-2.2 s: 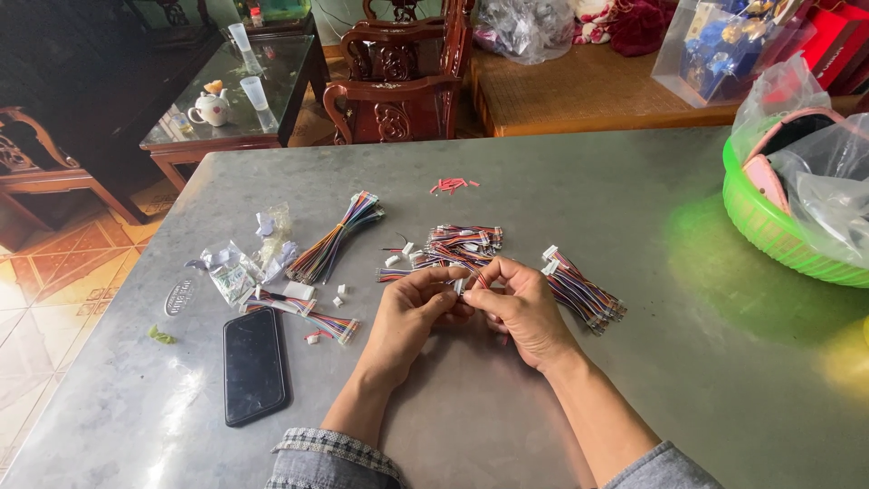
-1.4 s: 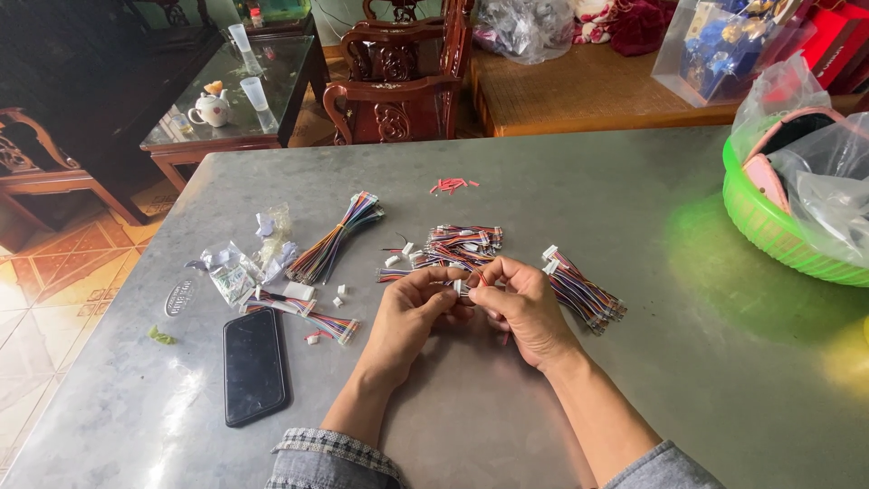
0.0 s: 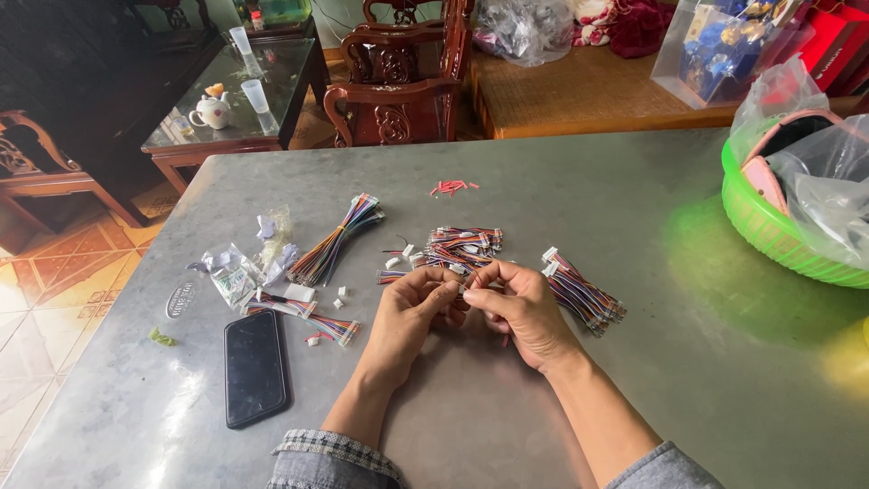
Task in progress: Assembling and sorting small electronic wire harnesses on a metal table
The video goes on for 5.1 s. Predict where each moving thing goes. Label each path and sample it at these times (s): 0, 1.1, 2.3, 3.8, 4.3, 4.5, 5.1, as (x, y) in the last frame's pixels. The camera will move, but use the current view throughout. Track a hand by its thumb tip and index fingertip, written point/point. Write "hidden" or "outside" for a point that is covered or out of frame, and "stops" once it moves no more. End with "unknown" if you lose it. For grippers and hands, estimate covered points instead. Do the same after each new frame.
left hand: (457, 282)/(463, 281) (451, 293)/(465, 274) (455, 288)/(466, 276) (455, 291)/(467, 278) (457, 289)/(470, 277) (457, 292)/(468, 276) (404, 287)/(413, 265)
right hand: (464, 294)/(473, 294) (469, 304)/(476, 303) (470, 297)/(481, 296) (472, 304)/(480, 305) (463, 304)/(473, 300) (460, 304)/(472, 299) (511, 272)/(508, 265)

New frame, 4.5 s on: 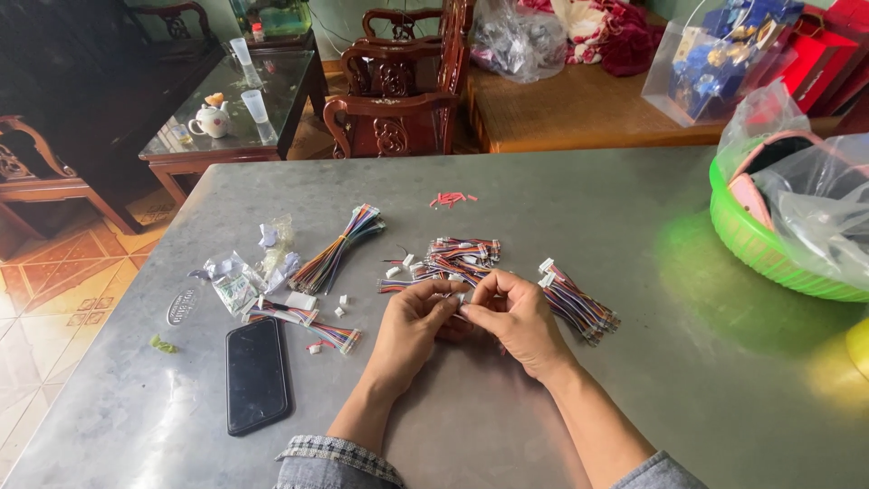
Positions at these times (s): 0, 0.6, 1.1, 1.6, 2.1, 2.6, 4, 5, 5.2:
left hand: (458, 301)/(468, 285) (406, 295)/(415, 274) (414, 306)/(421, 285) (416, 304)/(419, 289) (427, 304)/(433, 292) (430, 303)/(437, 302) (461, 303)/(466, 307) (449, 304)/(461, 306) (441, 339)/(449, 326)
right hand: (461, 313)/(472, 308) (510, 281)/(507, 275) (501, 288)/(498, 275) (501, 292)/(499, 285) (497, 291)/(502, 272) (457, 328)/(455, 319) (470, 288)/(470, 288) (469, 274)/(470, 278) (484, 269)/(484, 271)

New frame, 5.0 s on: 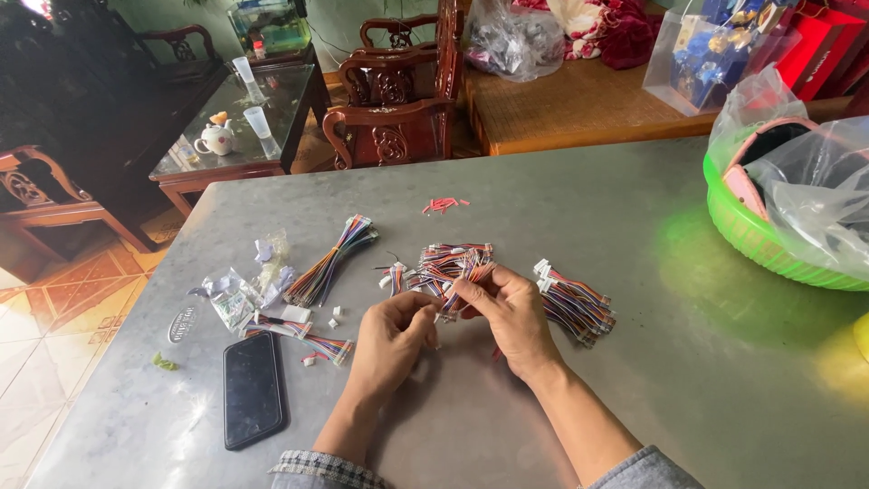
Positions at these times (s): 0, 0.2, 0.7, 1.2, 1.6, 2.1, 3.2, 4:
multicolored wire harness: (468, 283) (479, 285) (479, 275) (459, 289) (454, 292) stops
small white plastic connector: hidden (437, 340) (433, 317) (429, 295) (430, 294) (431, 300) (439, 303) (438, 306)
left hand: (434, 313)/(448, 315) (429, 348)/(438, 334) (448, 338)/(440, 328) (432, 299)/(434, 290) (429, 300)/(434, 283) (431, 306)/(436, 294) (439, 316)/(443, 293) (442, 312)/(445, 297)
right hand: (453, 282)/(456, 286) (470, 276)/(471, 278) (467, 287)/(470, 287) (449, 300)/(455, 296) (439, 304)/(445, 302) (438, 313)/(443, 308) (450, 312)/(456, 308) (445, 317)/(450, 309)

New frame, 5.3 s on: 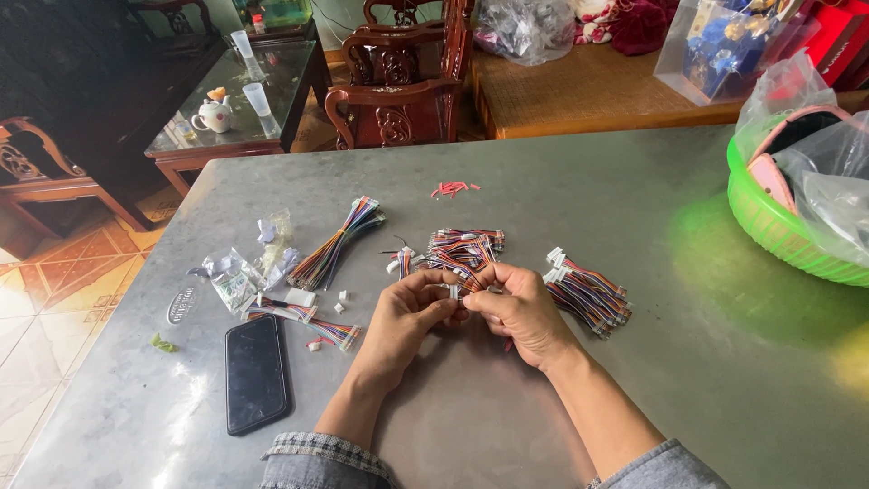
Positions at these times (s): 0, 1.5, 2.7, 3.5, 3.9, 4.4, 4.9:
left hand: (457, 305)/(459, 281) (460, 308)/(459, 283) (456, 305)/(462, 281) (454, 285)/(460, 290) (452, 301)/(461, 282) (452, 300)/(462, 279) (453, 293)/(461, 285)

